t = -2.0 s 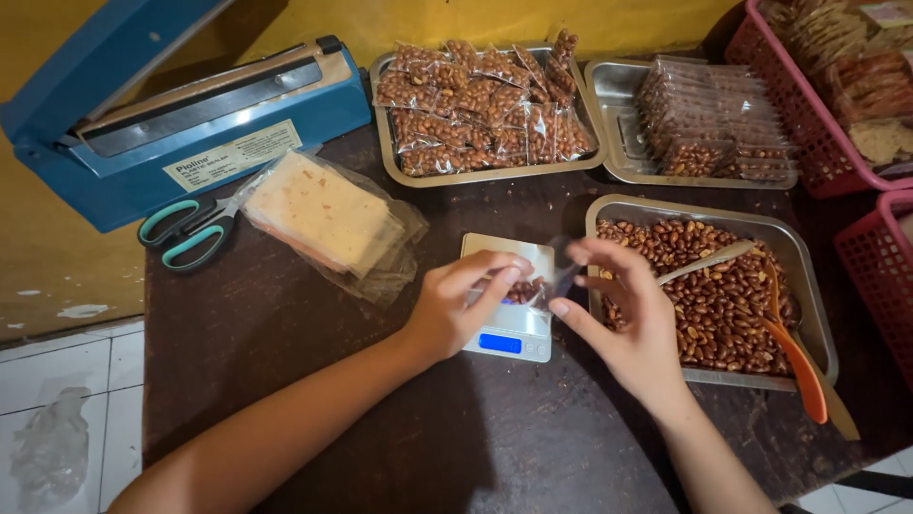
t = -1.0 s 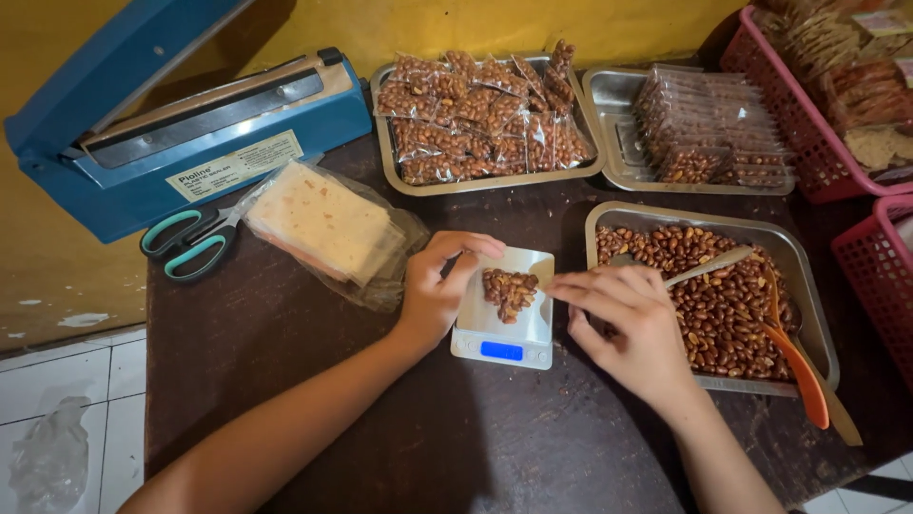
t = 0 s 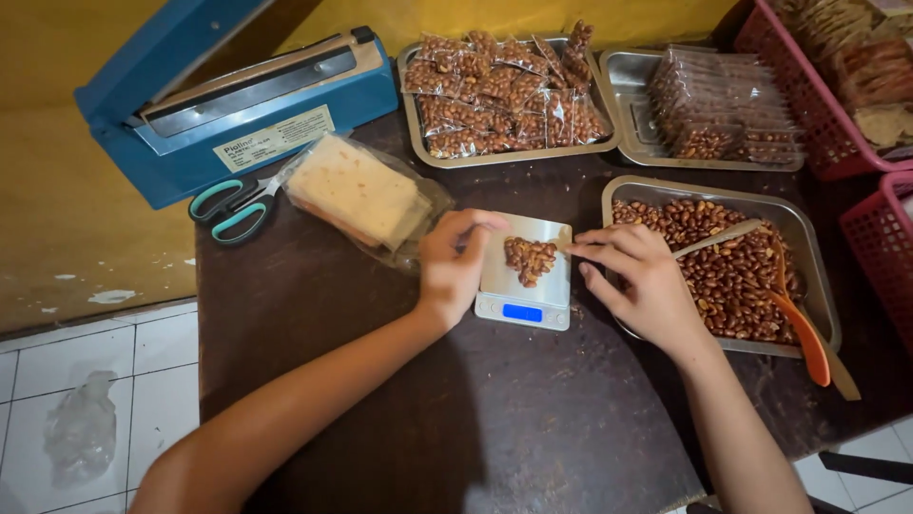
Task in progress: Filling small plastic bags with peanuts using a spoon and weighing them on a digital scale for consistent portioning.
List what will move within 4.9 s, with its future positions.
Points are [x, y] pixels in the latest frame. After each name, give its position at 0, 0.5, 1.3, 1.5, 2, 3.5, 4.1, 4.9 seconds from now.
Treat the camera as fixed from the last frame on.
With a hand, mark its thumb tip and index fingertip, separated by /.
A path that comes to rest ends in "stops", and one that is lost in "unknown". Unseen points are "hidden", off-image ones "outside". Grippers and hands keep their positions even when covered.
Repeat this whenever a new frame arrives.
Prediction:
small clear bag of peanuts: [529, 258] [529, 258] [529, 258] [529, 258] [529, 258] [532, 288] [533, 291] [538, 285]
left hand: [480, 228]/[505, 225] [485, 235]/[505, 238] [472, 240]/[507, 232] [475, 241]/[507, 234] [487, 248]/[508, 239] [516, 260]/[524, 253] [516, 257]/[531, 257] [526, 276]/[539, 267]
right hand: [580, 268]/[571, 255] [582, 268]/[575, 258] [589, 291]/[559, 260] [588, 294]/[558, 264] [568, 297]/[555, 265] [568, 277]/[566, 265] [568, 275]/[569, 243] [569, 272]/[565, 255]

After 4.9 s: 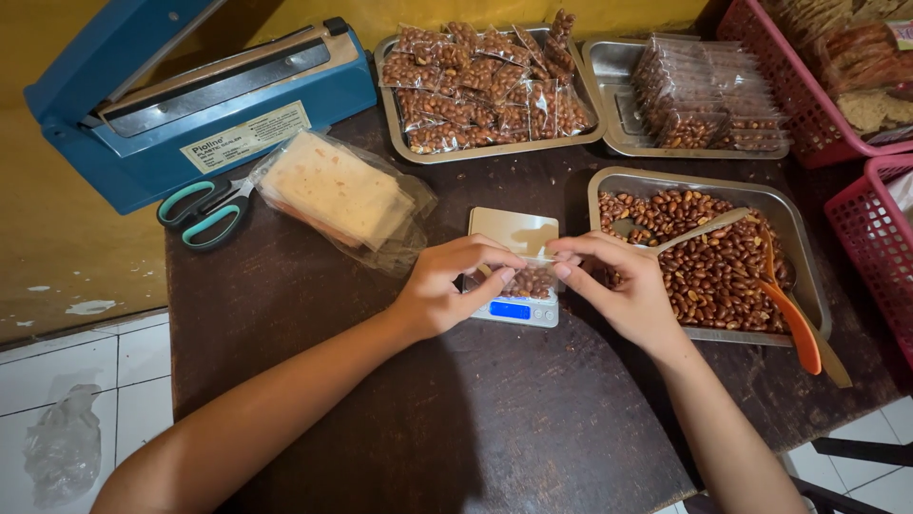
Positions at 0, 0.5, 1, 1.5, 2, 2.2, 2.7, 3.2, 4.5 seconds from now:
small clear bag of peanuts: [524, 280] [523, 280] [521, 282] [522, 285] [519, 296] [520, 297] [525, 290] [526, 290] [523, 303]
left hand: [509, 270]/[522, 261] [510, 278]/[523, 256] [518, 292]/[527, 251] [526, 307]/[524, 263] [516, 277]/[524, 271] [514, 279]/[523, 270] [506, 257]/[526, 243] [510, 264]/[529, 249] [529, 295]/[535, 276]
right hand: [554, 265]/[550, 248] [551, 273]/[549, 271] [548, 280]/[542, 267] [547, 286]/[546, 274] [539, 286]/[549, 293] [542, 285]/[556, 292] [563, 269]/[556, 253] [567, 268]/[554, 257] [546, 293]/[541, 289]

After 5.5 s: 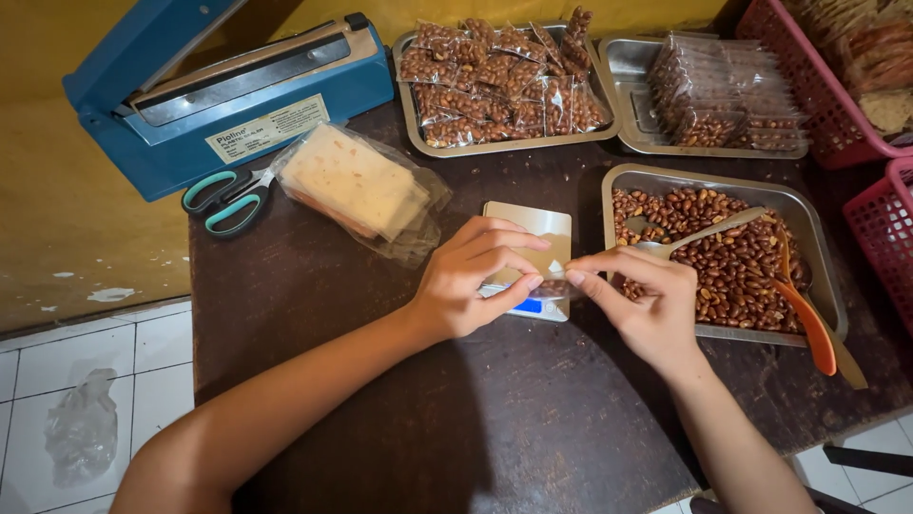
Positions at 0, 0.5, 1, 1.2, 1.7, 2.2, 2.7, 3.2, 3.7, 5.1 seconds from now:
small clear bag of peanuts: [551, 286] [563, 282] [559, 276] [563, 276] [548, 298] [546, 306] [540, 299] [533, 286] [530, 281] [532, 297]
left hand: [541, 271]/[533, 275] [537, 268]/[530, 271] [528, 259]/[516, 261] [529, 261]/[517, 263] [545, 299]/[539, 296] [543, 298]/[541, 291] [532, 290]/[533, 289] [525, 264]/[524, 260] [517, 257]/[519, 254] [527, 279]/[540, 263]
right hand: [571, 273]/[566, 270] [588, 259]/[589, 256] [584, 251]/[588, 246] [588, 249]/[593, 246] [552, 291]/[549, 290] [547, 297]/[552, 305] [550, 293]/[557, 303] [565, 279]/[574, 285] [577, 271]/[580, 276] [548, 277]/[543, 279]

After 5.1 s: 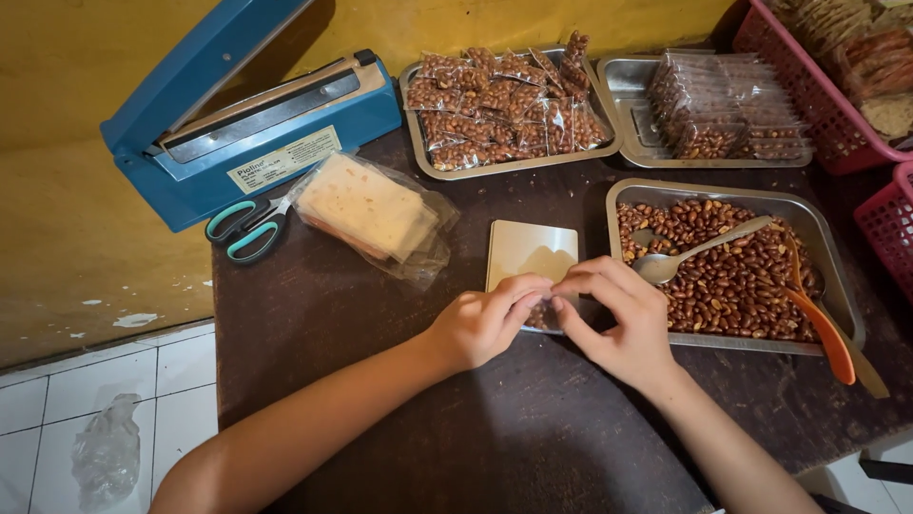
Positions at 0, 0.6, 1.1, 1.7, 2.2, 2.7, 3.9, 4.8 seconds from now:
small clear bag of peanuts: [542, 314] [543, 312] [538, 299] [537, 261] [535, 266] [535, 266] [562, 260] [546, 281]
left hand: [536, 297]/[548, 280] [539, 291]/[546, 289] [522, 271]/[530, 269] [496, 268]/[519, 266] [479, 260]/[514, 252] [478, 258]/[516, 251] [549, 312]/[561, 272] [534, 290]/[542, 262]
right hand: [557, 295]/[552, 296] [558, 295]/[567, 305] [565, 288]/[573, 296] [568, 287]/[561, 295] [590, 271]/[589, 267] [584, 273]/[579, 272] [581, 278]/[575, 273] [552, 303]/[582, 224]

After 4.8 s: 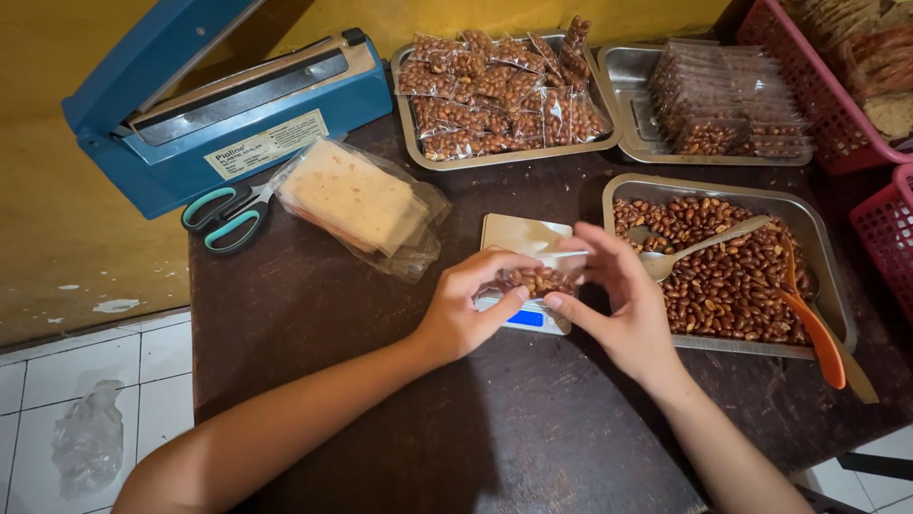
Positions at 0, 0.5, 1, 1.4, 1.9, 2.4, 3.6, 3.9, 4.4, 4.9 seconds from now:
left hand: [526, 289]/[535, 259] [535, 290]/[539, 259] [540, 297]/[540, 271] [541, 293]/[531, 263] [538, 297]/[531, 289] [535, 286]/[534, 274] [541, 300]/[535, 271] [537, 300]/[534, 273] [541, 303]/[538, 276] [541, 302]/[540, 283]
right hand: [544, 303]/[578, 221] [538, 307]/[550, 255] [551, 308]/[559, 280] [551, 306]/[559, 271] [557, 302]/[562, 290] [552, 298]/[559, 281] [551, 301]/[558, 281] [546, 309]/[554, 273] [552, 303]/[557, 280] [553, 307]/[561, 291]

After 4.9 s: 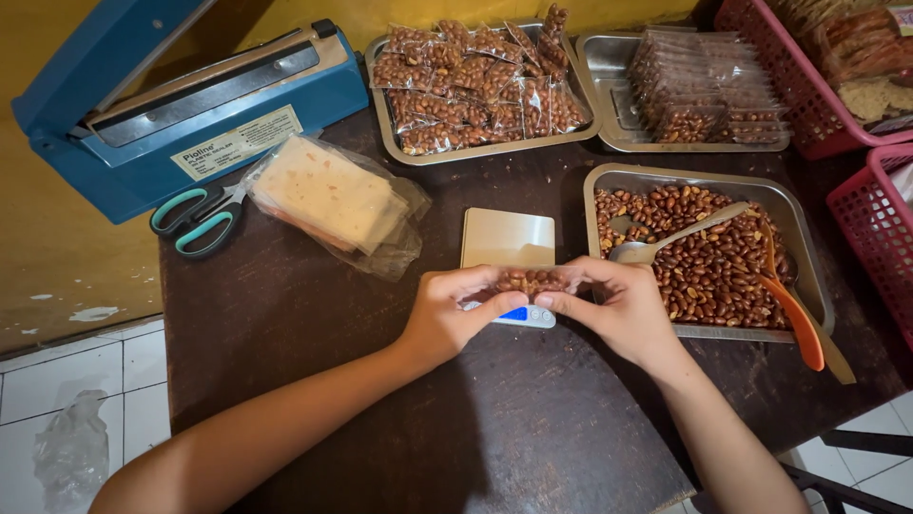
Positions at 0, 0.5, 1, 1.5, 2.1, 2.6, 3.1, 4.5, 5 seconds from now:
small clear bag of peanuts: [529, 283] [534, 288] [535, 282] [522, 278] [527, 280] [543, 278] [636, 209] [705, 124] [740, 125]
left hand: [524, 297]/[523, 278] [526, 294]/[527, 285] [524, 294]/[503, 280] [484, 253]/[485, 234] [535, 305]/[517, 254] [532, 300]/[553, 252] [616, 214]/[646, 187] [691, 114]/[678, 118] [624, 239]/[631, 220]
right hand: [537, 302]/[544, 286] [536, 301]/[544, 284] [541, 290]/[550, 278] [553, 262]/[580, 215] [566, 257]/[573, 231] [619, 233]/[622, 215] [714, 184]/[719, 169] [756, 166]/[732, 155] [653, 194]/[639, 175]

